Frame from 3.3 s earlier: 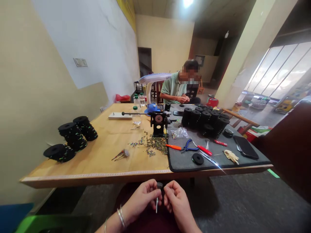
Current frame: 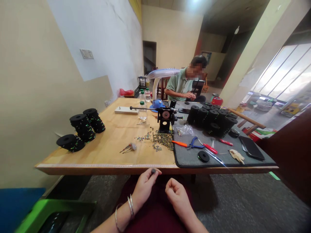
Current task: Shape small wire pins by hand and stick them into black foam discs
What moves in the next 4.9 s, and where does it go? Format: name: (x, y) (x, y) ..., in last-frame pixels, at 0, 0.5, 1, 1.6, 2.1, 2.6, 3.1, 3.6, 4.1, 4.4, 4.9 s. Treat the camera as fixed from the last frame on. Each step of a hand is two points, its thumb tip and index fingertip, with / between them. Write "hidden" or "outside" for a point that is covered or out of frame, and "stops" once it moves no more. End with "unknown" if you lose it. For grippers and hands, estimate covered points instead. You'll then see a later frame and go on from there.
grey-headed tool with thin metal shaft: (154, 173) (154, 181) (155, 177) (154, 176) (159, 184) (161, 188) (161, 189) (161, 185) (158, 180) stops
left hand: (158, 171)/(160, 174) (160, 178)/(163, 178) (164, 176)/(161, 179) (164, 176)/(162, 180) (165, 180)/(163, 178) (168, 184)/(164, 186) (169, 185)/(165, 187) (168, 184)/(164, 185) (165, 179)/(162, 181) (166, 179)/(162, 182) (164, 181)/(163, 184)
right hand: (167, 189)/(169, 192) (168, 183)/(171, 188) (165, 184)/(168, 189) (163, 181)/(165, 187) (167, 179)/(169, 186) (167, 179)/(168, 184) (166, 178)/(167, 183) (166, 179)/(168, 185) (164, 185)/(166, 192) (164, 185)/(166, 192) (165, 181)/(166, 188)

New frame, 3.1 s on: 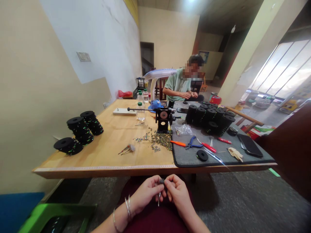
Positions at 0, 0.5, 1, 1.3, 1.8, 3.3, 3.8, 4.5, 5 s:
grey-headed tool with thin metal shaft: (160, 190) (159, 185) (156, 181) (156, 180) (158, 180) (155, 174) (153, 179) (154, 176) (149, 164)
left hand: (167, 185)/(163, 187) (166, 184)/(163, 185) (164, 179)/(160, 182) (164, 179)/(161, 182) (163, 181)/(162, 185) (161, 175)/(161, 178) (161, 178)/(162, 178) (164, 178)/(161, 182) (154, 165)/(153, 168)
right hand: (165, 179)/(166, 184) (165, 179)/(167, 185) (162, 185)/(165, 192) (162, 186)/(165, 192) (164, 181)/(165, 188) (164, 187)/(166, 189) (167, 181)/(168, 186) (163, 182)/(162, 177) (164, 179)/(168, 184)

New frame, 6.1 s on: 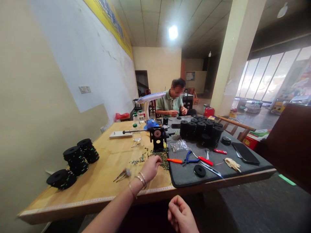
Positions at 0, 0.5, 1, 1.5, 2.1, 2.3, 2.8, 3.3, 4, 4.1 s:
left hand: (160, 165)/(162, 166) (157, 201)/(157, 200) (159, 201)/(158, 199) (159, 201)/(158, 199) (159, 202)/(159, 203) (160, 202)/(160, 203) (160, 201)/(158, 204) (148, 190)/(146, 190) (159, 197)/(158, 203) (157, 199)/(156, 205)
right hand: (169, 201)/(171, 207) (158, 207)/(162, 216) (157, 208)/(160, 216) (156, 208)/(160, 217) (158, 204)/(161, 213) (159, 204)/(160, 211) (158, 205)/(161, 213) (162, 206)/(161, 214) (162, 204)/(158, 197) (158, 206)/(154, 204)

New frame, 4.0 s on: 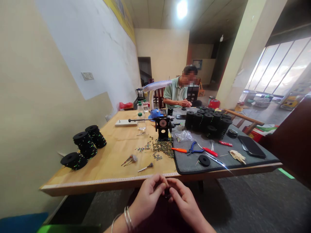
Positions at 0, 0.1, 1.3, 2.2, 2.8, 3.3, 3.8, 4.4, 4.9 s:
grey-headed tool with thin metal shaft: (146, 168) (146, 168) (160, 193) (160, 195) (156, 189) (158, 188) (160, 193) stops
left hand: (167, 183)/(166, 187) (165, 184)/(164, 189) (164, 188)/(162, 189) (167, 191)/(164, 193) (164, 187)/(161, 189) (162, 188)/(162, 191) (164, 192)/(165, 194) stops
right hand: (170, 189)/(165, 182) (166, 190)/(162, 188) (168, 184)/(169, 190) (166, 187)/(168, 192) (163, 192)/(166, 200) (164, 191)/(167, 199) (165, 187)/(167, 193) (167, 186)/(169, 193) (167, 186)/(170, 194)

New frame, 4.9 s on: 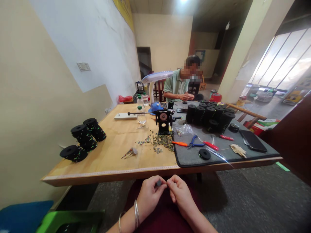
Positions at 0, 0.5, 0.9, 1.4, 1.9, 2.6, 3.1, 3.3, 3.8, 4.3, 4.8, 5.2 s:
grey-headed tool with thin metal shaft: (158, 184) (155, 177) (150, 179) (155, 185) (151, 180) (157, 181) (162, 189) (162, 191) (162, 191) (159, 183) (157, 180) (157, 180)
left hand: (166, 184)/(166, 187) (163, 176)/(164, 179) (156, 173)/(158, 173) (166, 184)/(164, 187) (162, 177)/(159, 182) (164, 179)/(161, 178) (170, 185)/(165, 188) (171, 187)/(165, 189) (171, 186)/(165, 189) (167, 180)/(164, 184) stops
right hand: (167, 178)/(170, 186) (166, 188)/(168, 190) (169, 185)/(171, 189) (165, 186)/(168, 193) (165, 187)/(167, 194) (166, 180)/(169, 186) (166, 179)/(169, 184) (165, 180)/(168, 185) (165, 180)/(168, 185) (167, 179)/(169, 185) (163, 184)/(166, 191) (163, 185)/(166, 191)

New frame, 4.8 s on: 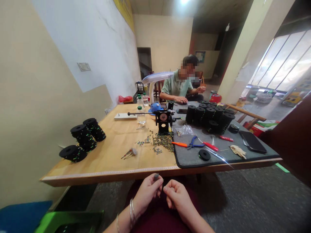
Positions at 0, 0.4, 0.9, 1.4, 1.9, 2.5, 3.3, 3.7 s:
left hand: (165, 178)/(162, 182) (166, 179)/(162, 184) (165, 182)/(163, 186) (165, 185)/(165, 187) (166, 184)/(166, 187) (162, 176)/(161, 177) (167, 182)/(165, 186) (165, 181)/(162, 182)
right hand: (163, 185)/(166, 192) (163, 185)/(165, 192) (164, 181)/(167, 186) (169, 178)/(171, 185) (167, 180)/(170, 185) (167, 190)/(169, 191) (167, 183)/(170, 190) (167, 184)/(170, 191)

